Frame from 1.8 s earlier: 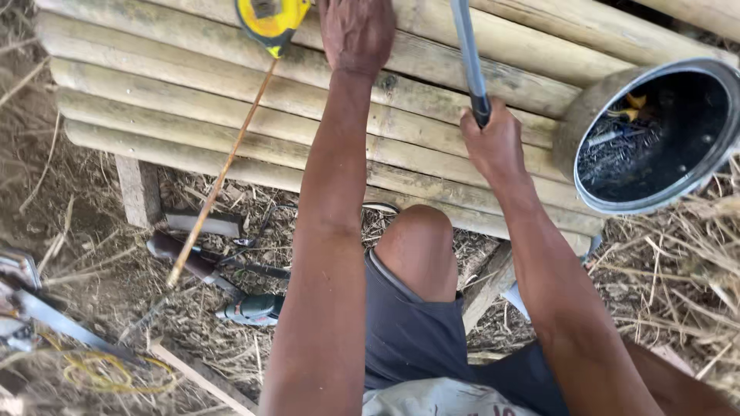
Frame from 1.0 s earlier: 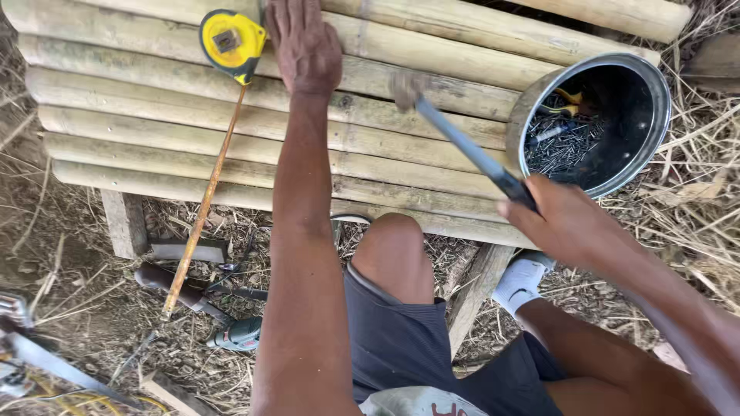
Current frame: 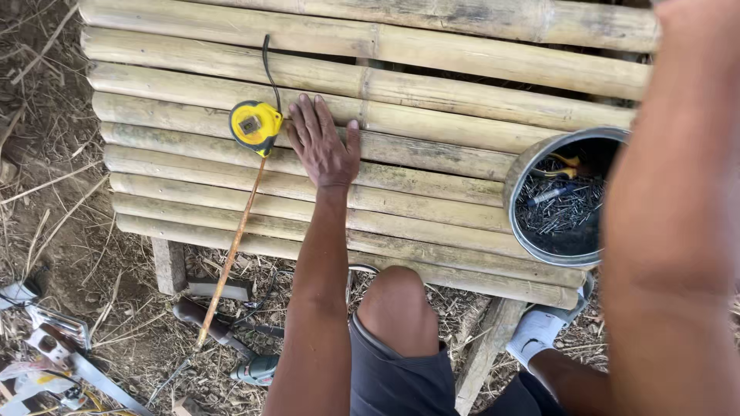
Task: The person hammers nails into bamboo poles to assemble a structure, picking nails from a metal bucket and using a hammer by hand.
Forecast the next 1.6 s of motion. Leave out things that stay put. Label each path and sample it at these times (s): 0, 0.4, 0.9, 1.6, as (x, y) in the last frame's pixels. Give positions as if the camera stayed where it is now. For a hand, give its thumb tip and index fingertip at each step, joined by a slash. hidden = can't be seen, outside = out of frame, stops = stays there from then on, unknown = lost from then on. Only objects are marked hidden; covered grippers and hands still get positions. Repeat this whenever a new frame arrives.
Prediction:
right hand: (694, 133)/(693, 103) (484, 120)/(492, 101) (432, 121)/(442, 104) (415, 130)/(426, 114)

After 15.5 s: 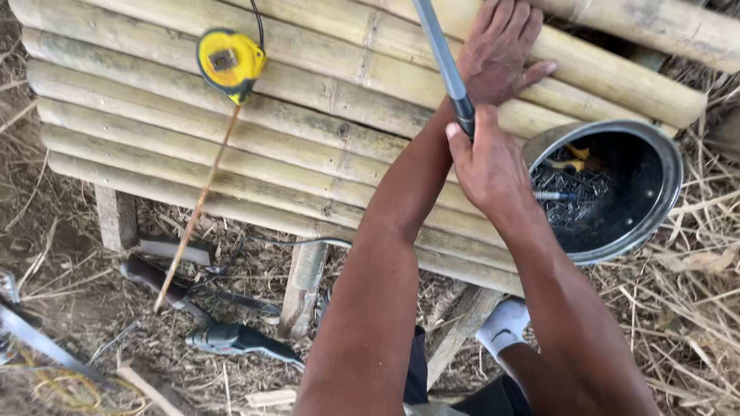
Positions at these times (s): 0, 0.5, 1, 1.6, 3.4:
claw hammer with grey-blue handle: (439, 46) (456, 38) (435, 41) (584, 54) outside
left hand: (560, 62)/(541, 3) (559, 66)/(543, 11) (556, 74)/(541, 14) (398, 92)/(377, 58) (588, 217)/(603, 206)
right hand: (451, 127)/(475, 117) (461, 120)/(488, 113) (448, 117)/(477, 108) (511, 174)/(541, 169) (685, 363)/(700, 368)

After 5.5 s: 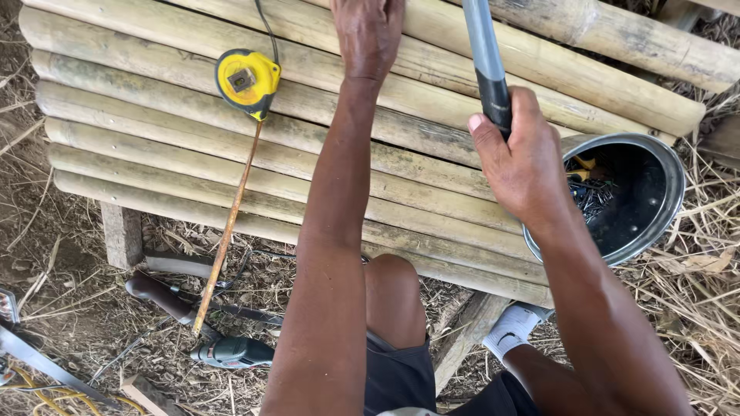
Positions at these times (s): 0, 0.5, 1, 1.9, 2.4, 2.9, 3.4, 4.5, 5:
claw hammer with grey-blue handle: (482, 37) (466, 38) (463, 37) (547, 34) (640, 23) (673, 147) (632, 192) (570, 121) (486, 102)
right hand: (473, 116)/(494, 111) (462, 110)/(484, 105) (461, 120)/(480, 117) (487, 88)/(512, 77) (564, 50)/(564, 61) (560, 76)/(584, 82) (472, 90)/(501, 85) (487, 159)/(510, 153) (462, 166)/(487, 169)

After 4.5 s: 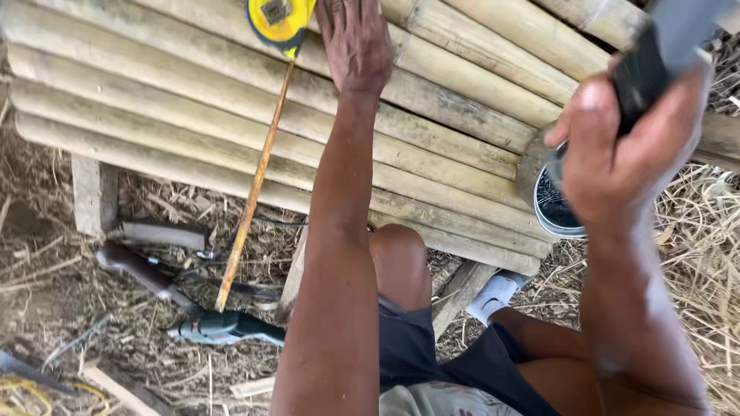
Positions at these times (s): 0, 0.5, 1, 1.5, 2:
claw hammer with grey-blue handle: (671, 40) (537, 53) (466, 58) (464, 53) (710, 209)
left hand: (382, 19)/outside (378, 22)/outside (380, 16)/outside (382, 16)/outside (364, 20)/outside
right hand: (579, 83)/(591, 83) (505, 116)/(527, 120) (464, 128)/(480, 134) (469, 106)/(487, 105) (685, 276)/(713, 271)

